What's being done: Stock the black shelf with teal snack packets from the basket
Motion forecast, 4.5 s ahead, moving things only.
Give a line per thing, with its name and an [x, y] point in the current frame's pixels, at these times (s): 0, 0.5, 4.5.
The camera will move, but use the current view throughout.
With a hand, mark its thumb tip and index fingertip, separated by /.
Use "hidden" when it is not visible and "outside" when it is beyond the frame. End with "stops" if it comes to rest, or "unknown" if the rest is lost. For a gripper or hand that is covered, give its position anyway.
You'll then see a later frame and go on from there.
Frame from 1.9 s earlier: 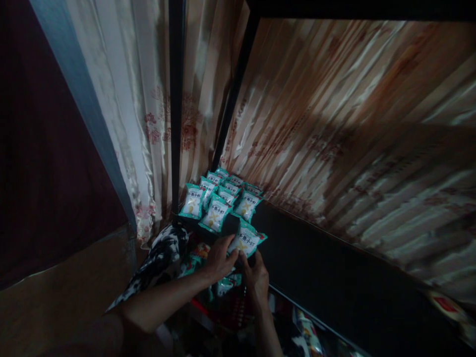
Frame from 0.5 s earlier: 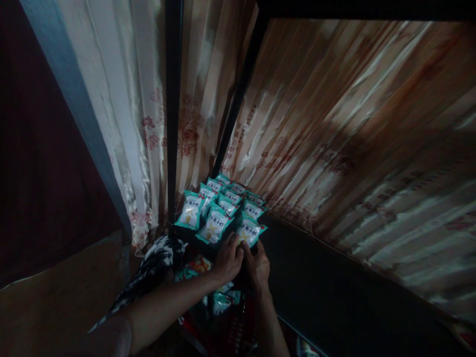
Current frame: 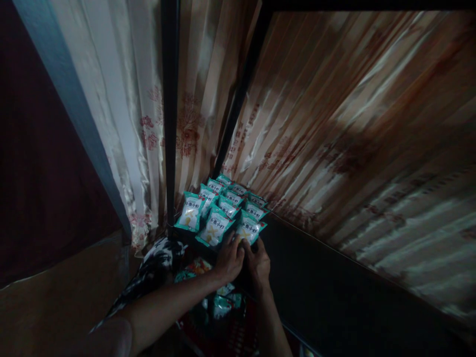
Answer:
teal snack packet: [249, 230] [249, 229] [240, 226]
left hand: [240, 250]/[241, 236] [240, 253]/[240, 237] [211, 199]/[217, 193]
right hand: [247, 239]/[253, 235] [245, 240]/[254, 235] [242, 172]/[238, 173]

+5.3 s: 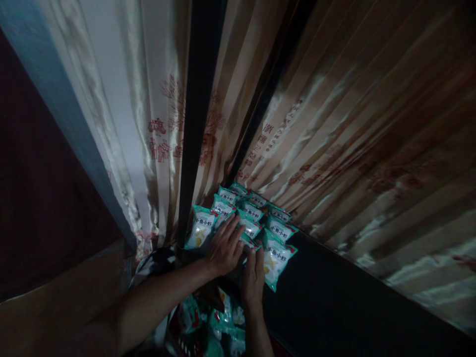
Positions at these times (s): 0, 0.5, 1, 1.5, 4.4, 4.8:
left hand: [242, 244]/[246, 227] [241, 241]/[245, 228] [237, 236]/[242, 224] [238, 235]/[242, 223] [248, 246]/[260, 239] [272, 288]/[281, 271]
right hand: [253, 251]/[257, 242] [249, 243]/[254, 234] [244, 239]/[248, 229] [245, 240]/[247, 231] [282, 210]/[272, 203] unknown

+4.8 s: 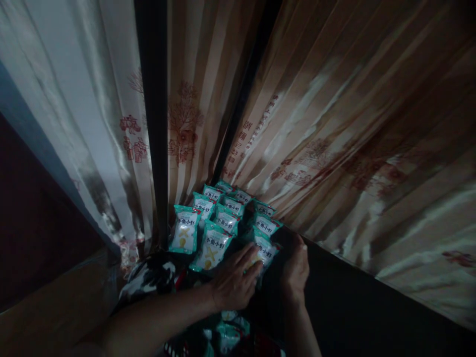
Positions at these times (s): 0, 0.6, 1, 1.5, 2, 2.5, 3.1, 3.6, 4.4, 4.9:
teal snack packet: [261, 254] [261, 256] [258, 253] [257, 252] [255, 250] [253, 249] [253, 249] [253, 248] [251, 249] [250, 246]
left hand: [255, 282]/[264, 264] [251, 281]/[262, 260] [252, 279]/[260, 256] [252, 279]/[259, 254] [251, 277]/[258, 251] [249, 275]/[256, 249] [248, 274]/[256, 248] [247, 272]/[256, 248] [251, 280]/[258, 258] [248, 275]/[257, 255]

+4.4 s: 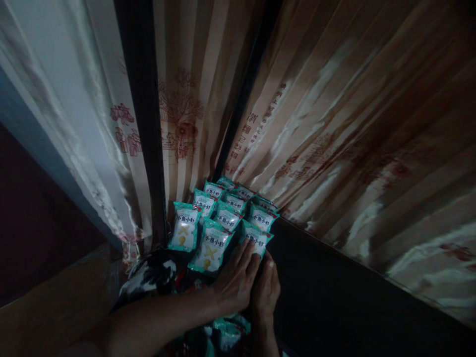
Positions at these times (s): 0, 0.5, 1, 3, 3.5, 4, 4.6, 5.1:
teal snack packet: [253, 247] [252, 244] [251, 243] [245, 253] stops
teal snack packet: hidden hidden hidden hidden [218, 340] [225, 338] [231, 355] [220, 346]
left hand: [252, 280]/[260, 256] [249, 274]/[259, 254] [249, 274]/[259, 251] [199, 339]/[203, 316] outside/[218, 334] outside/[222, 333] outside/[220, 326] outside/[210, 336]
right hand: [271, 262]/[262, 250] [267, 254]/[266, 244] [265, 251]/[265, 239] [217, 343]/[215, 325] unknown

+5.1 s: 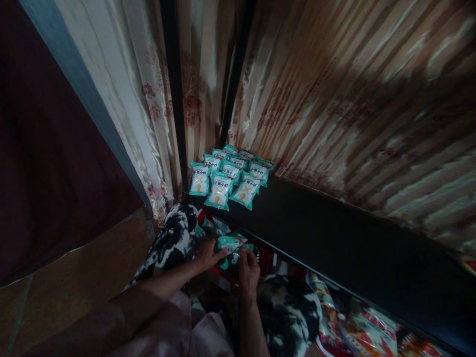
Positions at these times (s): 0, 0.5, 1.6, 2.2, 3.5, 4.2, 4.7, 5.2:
left hand: [226, 249]/[224, 242] [224, 238]/[223, 235] [226, 225]/[228, 227] [227, 226]/[228, 227] [229, 233]/[232, 233] [225, 226]/[228, 227] [222, 225]/[228, 232] [222, 224]/[229, 229]
right hand: [243, 250]/[239, 250] [234, 250]/[234, 244] [236, 257]/[238, 243] [239, 258]/[245, 243] [231, 273]/[229, 252] [231, 269]/[231, 253] [234, 265]/[240, 252] [235, 264]/[238, 254]

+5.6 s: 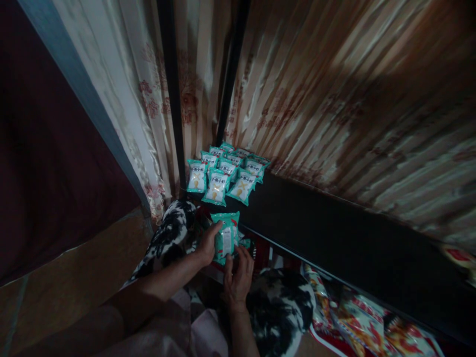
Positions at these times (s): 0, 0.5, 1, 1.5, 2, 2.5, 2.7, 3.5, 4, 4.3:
teal snack packet: [225, 237] [235, 240] [243, 243] [245, 237] [240, 234] [247, 222] [251, 215] [248, 196] stops
left hand: [222, 222]/[227, 222] [238, 240]/[236, 227] [240, 247]/[239, 226] [233, 245]/[239, 227] [230, 241]/[234, 222] [236, 234]/[236, 213] [237, 231]/[238, 212] [239, 222]/[239, 201] [235, 219]/[236, 202] [234, 220]/[237, 201]
right hand: [230, 257]/[235, 247] [225, 258]/[242, 245] [230, 257]/[240, 247] [238, 255]/[247, 246] [235, 252]/[243, 243] [243, 237]/[246, 230] [247, 228]/[250, 222] [247, 207]/[251, 203] [244, 205]/[248, 201] [243, 206]/[252, 201]

